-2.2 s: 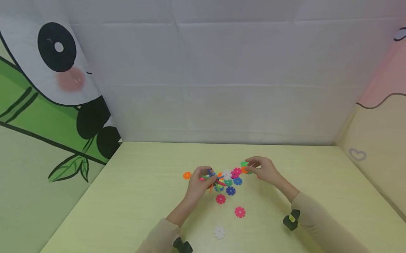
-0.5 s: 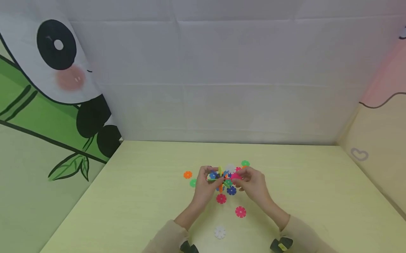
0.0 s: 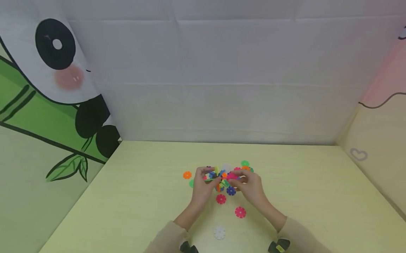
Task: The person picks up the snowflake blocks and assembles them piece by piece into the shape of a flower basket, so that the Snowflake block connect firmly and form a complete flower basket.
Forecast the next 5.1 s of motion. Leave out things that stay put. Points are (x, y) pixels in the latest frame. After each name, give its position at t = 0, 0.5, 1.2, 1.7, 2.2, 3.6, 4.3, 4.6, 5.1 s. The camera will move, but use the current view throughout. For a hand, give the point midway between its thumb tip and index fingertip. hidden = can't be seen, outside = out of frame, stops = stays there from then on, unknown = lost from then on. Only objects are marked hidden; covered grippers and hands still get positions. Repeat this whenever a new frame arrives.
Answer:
multicolored snowflake block assembly: (220, 179) (221, 178) (220, 185) (219, 186) (220, 185) (223, 184) (224, 185) (222, 188) (218, 192)
pink snowflake block: (232, 177) (232, 176) (228, 178) (228, 179) (228, 175) (230, 174) (229, 175) (224, 178) (215, 182)
pink snowflake block: (240, 212) (240, 212) (240, 212) (241, 212) (238, 184) (236, 181) (235, 181) (233, 183) (226, 185)
left hand: (210, 172) (212, 171) (214, 177) (214, 177) (213, 174) (219, 176) (219, 178) (218, 179) (214, 184)
right hand: (224, 178) (227, 175) (229, 190) (234, 212) (230, 184) (230, 181) (228, 182) (225, 183) (234, 174)

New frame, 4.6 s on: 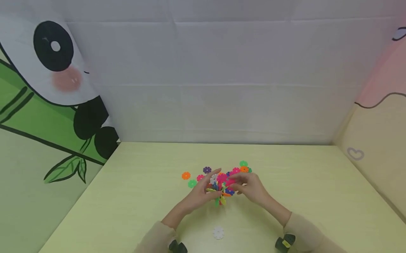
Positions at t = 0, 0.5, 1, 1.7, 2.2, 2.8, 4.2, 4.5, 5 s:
multicolored snowflake block assembly: (220, 188) (216, 192) (214, 191) (219, 181) (219, 182) (222, 182) (222, 183) (222, 185) (206, 184)
pink snowflake block: (222, 179) (213, 183) (211, 181) (213, 171) (213, 171) (215, 173) (215, 176) (214, 179) (199, 179)
pink snowflake block: (231, 183) (224, 185) (221, 183) (223, 171) (223, 171) (223, 171) (224, 172) (221, 175) (205, 174)
pink snowflake block: (233, 175) (233, 175) (233, 175) (234, 174) (234, 177) (233, 175) (234, 174) (231, 176) (215, 175)
left hand: (216, 180) (212, 184) (210, 183) (212, 173) (212, 173) (215, 175) (219, 176) (217, 179) (203, 178)
right hand: (223, 183) (232, 174) (226, 175) (228, 174) (228, 177) (227, 174) (225, 176) (222, 175) (230, 182)

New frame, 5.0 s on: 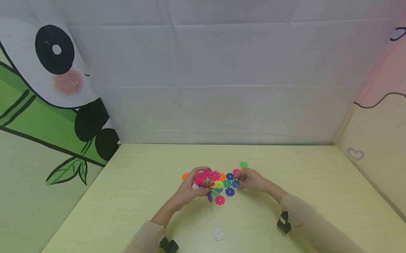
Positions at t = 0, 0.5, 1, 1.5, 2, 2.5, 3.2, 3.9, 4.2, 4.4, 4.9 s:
multicolored snowflake block assembly: (207, 185) (207, 185) (211, 182) (217, 181) (218, 181) (219, 182) (221, 181) (209, 181) (206, 181) (206, 181) (208, 179)
pink snowflake block: (199, 180) (200, 180) (201, 177) (207, 176) (208, 176) (210, 177) (212, 178) (199, 183) (196, 181) stops
pink snowflake block: (206, 175) (206, 175) (209, 172) (214, 170) (215, 170) (217, 172) (216, 172) (202, 175) (198, 173) stops
pink snowflake block: (215, 176) (215, 176) (218, 173) (223, 171) (224, 171) (225, 171) (223, 169) (209, 171) (205, 170) stops
light blue snowflake block: (236, 183) (236, 184) (236, 178) (232, 177) (232, 178) (232, 176) (231, 174) (218, 174) (214, 173) (213, 173) (216, 170)
left hand: (203, 179) (204, 178) (205, 175) (210, 174) (212, 174) (214, 177) (213, 173) (205, 177) (200, 175) stops
right hand: (230, 183) (229, 184) (230, 178) (228, 177) (226, 177) (227, 176) (225, 174) (223, 176) (221, 181) (220, 182) (226, 179)

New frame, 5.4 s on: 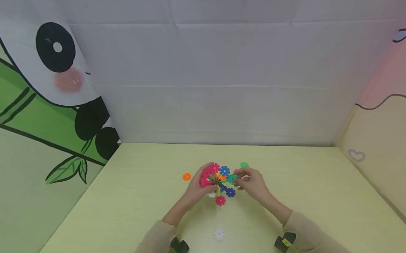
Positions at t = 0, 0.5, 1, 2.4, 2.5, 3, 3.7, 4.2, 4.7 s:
pink snowflake block: (204, 181) (205, 183) (208, 183) (202, 192) (203, 192) (209, 190) (216, 192) (218, 190) (220, 192)
pink snowflake block: (207, 173) (208, 173) (211, 172) (199, 180) (199, 180) (203, 179) (208, 181) (209, 180) (212, 181)
pink snowflake block: (214, 168) (214, 168) (218, 166) (201, 172) (201, 171) (206, 169) (211, 171) stops
light blue snowflake block: (225, 171) (224, 170) (227, 168) (209, 168) (209, 168) (214, 165) (220, 166) stops
green snowflake block: (232, 179) (230, 178) (232, 176) (218, 171) (218, 170) (224, 167) (228, 168) stops
dark blue snowflake block: (231, 193) (231, 193) (231, 193) (231, 192) (231, 193) (233, 179) (236, 175) stops
left hand: (210, 173) (210, 173) (213, 172) (201, 174) (202, 174) (206, 172) (212, 173) stops
right hand: (228, 177) (226, 177) (227, 174) (223, 192) (224, 192) (227, 179) (230, 173) stops

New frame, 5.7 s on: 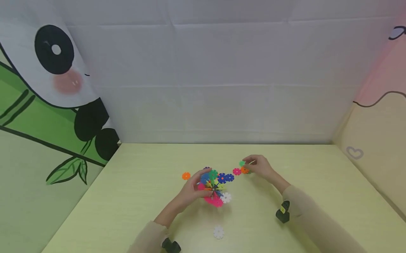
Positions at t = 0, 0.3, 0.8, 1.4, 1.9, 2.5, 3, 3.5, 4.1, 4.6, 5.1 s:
multicolored snowflake block assembly: (214, 188) (211, 188) (214, 185) (220, 181) (220, 181) (221, 179) (224, 186) (227, 182) stops
pink snowflake block: (218, 202) (214, 202) (219, 198) (227, 194) (227, 193) (228, 191) (231, 197) (232, 192) (227, 191) (228, 190) (227, 184)
pink snowflake block: (209, 198) (205, 199) (209, 195) (217, 193) (218, 193) (219, 192) (221, 198) (222, 194) (218, 190) (218, 188) hidden
pink snowflake block: (201, 187) (198, 188) (202, 183) (207, 181) (208, 182) (209, 181) (213, 194) (215, 189) (211, 182) hidden hidden
light blue snowflake block: (205, 179) (202, 179) (205, 174) (210, 172) (210, 172) (210, 171) (211, 180) hidden hidden hidden hidden
green snowflake block: (213, 174) (210, 175) (213, 171) (217, 168) (217, 167) (217, 165) (219, 174) (224, 173) (223, 173) (222, 180) (219, 189)
dark blue snowflake block: (222, 178) (219, 178) (222, 174) (227, 169) (227, 169) (226, 166) (228, 172) (232, 172) (231, 174) (231, 179) (231, 190)
orange snowflake block: (245, 170) (245, 170) (246, 169) (235, 176) (233, 175) (232, 173) (235, 178) (239, 179) (239, 182) (239, 185) (239, 188)
left hand: (207, 180) (204, 180) (206, 176) (212, 172) (213, 173) (213, 171) (216, 177) (213, 177) (209, 175) (211, 176) (215, 175)
right hand: (237, 163) (239, 168) (241, 167) (231, 173) (228, 174) (227, 172) (226, 172) (231, 173) (230, 171) (225, 180) (223, 186)

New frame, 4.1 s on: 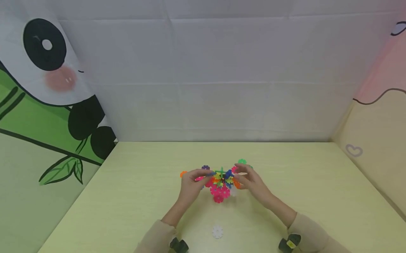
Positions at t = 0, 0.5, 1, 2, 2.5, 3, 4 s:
multicolored snowflake block assembly: (223, 182) (222, 183) (224, 184) (221, 184) (220, 183) (213, 182) (214, 182)
pink snowflake block: (225, 192) (226, 191) (225, 184) (223, 172) (223, 170) (217, 170) (221, 170)
light blue snowflake block: hidden hidden hidden (208, 185) (206, 185) (199, 184) hidden
green snowflake block: (221, 174) (220, 180) (217, 190) (216, 197) (215, 195) (207, 194) (203, 187)
dark blue snowflake block: (229, 174) (229, 179) (229, 191) (227, 196) (225, 195) (218, 194) (215, 192)
orange snowflake block: (237, 183) (237, 186) (237, 190) (234, 187) (232, 186) (225, 186) (225, 188)
green snowflake block: hidden (249, 167) (249, 167) (249, 167) (249, 167) (249, 167) (235, 164)
right hand: (228, 171) (223, 180) (221, 186) (224, 183) (224, 183) (241, 162) (230, 162)

